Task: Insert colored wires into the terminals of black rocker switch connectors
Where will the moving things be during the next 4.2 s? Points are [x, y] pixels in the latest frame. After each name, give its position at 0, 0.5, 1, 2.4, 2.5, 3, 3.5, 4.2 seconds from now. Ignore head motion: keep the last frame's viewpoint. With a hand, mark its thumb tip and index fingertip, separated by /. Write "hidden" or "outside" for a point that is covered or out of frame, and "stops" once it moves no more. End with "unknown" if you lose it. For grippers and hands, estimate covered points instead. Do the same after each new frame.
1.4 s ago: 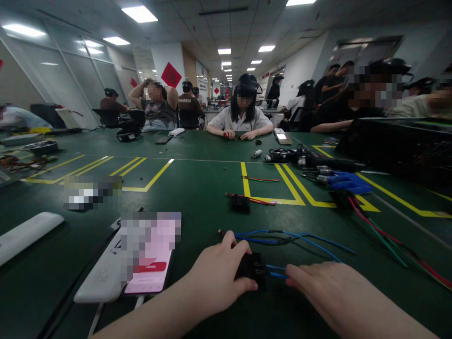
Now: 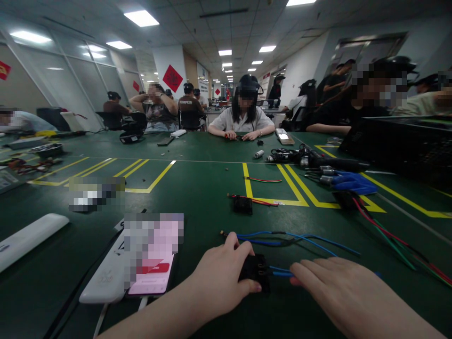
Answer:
right hand: [317, 278]/[290, 280] [305, 276]/[292, 284] [299, 287]/[292, 293] [305, 275]/[299, 288] [300, 277]/[297, 291] [300, 274]/[302, 290] stops

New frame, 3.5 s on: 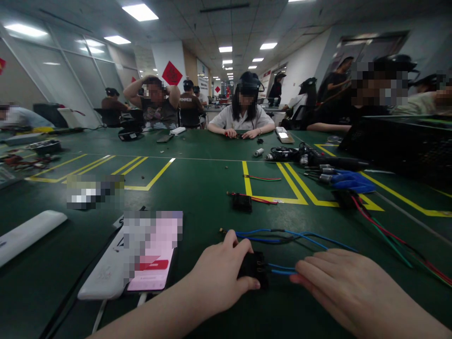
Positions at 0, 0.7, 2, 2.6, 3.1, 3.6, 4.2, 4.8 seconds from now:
right hand: [299, 272]/[305, 287] [297, 271]/[303, 287] [287, 273]/[299, 288] [293, 273]/[300, 285] [306, 275]/[300, 278] [302, 271]/[304, 281] [312, 265]/[300, 269] [319, 263]/[296, 271]

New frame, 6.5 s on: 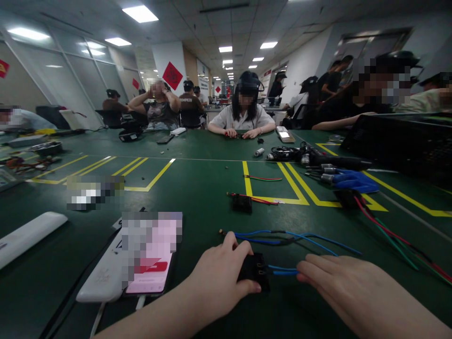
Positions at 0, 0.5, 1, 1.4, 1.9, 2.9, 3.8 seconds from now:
blue wire with terminal: [293, 273] [292, 275] [293, 279] [295, 275] [294, 273] [288, 232] [286, 232]
right hand: [314, 268]/[299, 283] [311, 270]/[298, 284] [310, 270]/[300, 288] [324, 274]/[298, 280] [315, 268]/[301, 281] [313, 252]/[283, 236] [292, 258]/[280, 258]

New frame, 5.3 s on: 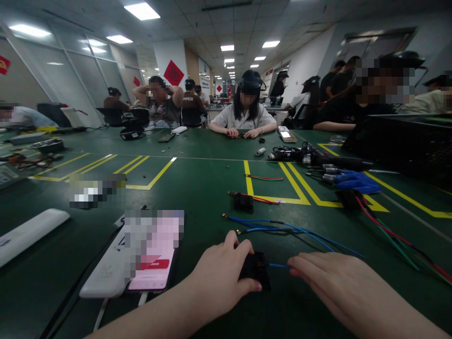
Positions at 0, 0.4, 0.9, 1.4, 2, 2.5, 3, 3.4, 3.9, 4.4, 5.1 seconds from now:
blue wire with terminal: [287, 266] [292, 270] [293, 275] [289, 272] stops
right hand: [301, 268]/[290, 276] [296, 271]/[287, 278] [292, 271]/[283, 282] [286, 269]/[291, 294] [285, 267]/[302, 294] [286, 279]/[292, 301] [286, 281]/[295, 303] [288, 281]/[293, 301] [290, 280]/[292, 298] stops

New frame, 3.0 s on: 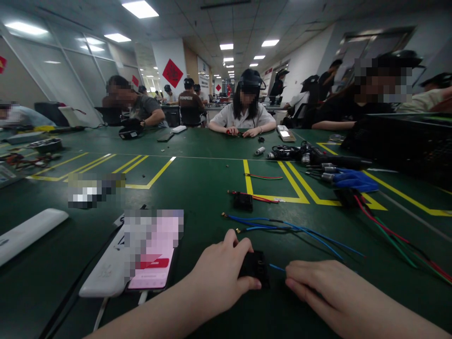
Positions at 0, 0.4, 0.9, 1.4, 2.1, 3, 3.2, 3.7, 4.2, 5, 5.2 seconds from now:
blue wire with terminal: [284, 270] [286, 269] [286, 268] [286, 268] [286, 268] [285, 264] [286, 267] [287, 267] [288, 269] [291, 245] [281, 237]
right hand: [286, 280]/[294, 301] [287, 280]/[292, 299] [289, 278]/[292, 296] [289, 277]/[292, 295] [288, 277]/[288, 294] [289, 273]/[290, 292] [288, 273]/[288, 292] [290, 274]/[291, 292] [293, 279]/[293, 293] [296, 257]/[294, 266] [281, 246]/[277, 254]

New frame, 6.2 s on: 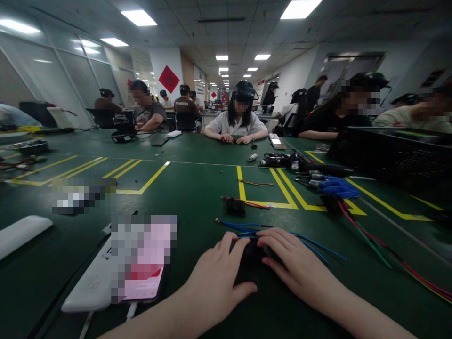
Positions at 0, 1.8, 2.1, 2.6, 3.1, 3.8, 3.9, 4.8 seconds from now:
black rocker switch: [253, 254] [251, 231] stops
black switch with red and green wires: [332, 202] [278, 231] [254, 273] [250, 275] stops
left hand: [253, 290]/[250, 245] [253, 266]/[240, 221] [252, 295]/[252, 258] [251, 298]/[248, 269] stops
right hand: [267, 257]/[259, 251] [312, 234]/[300, 226] [282, 273]/[277, 267] [278, 261]/[276, 273] [290, 266]/[278, 271] [290, 268]/[282, 273] [291, 268]/[281, 272] [286, 264]/[285, 277]

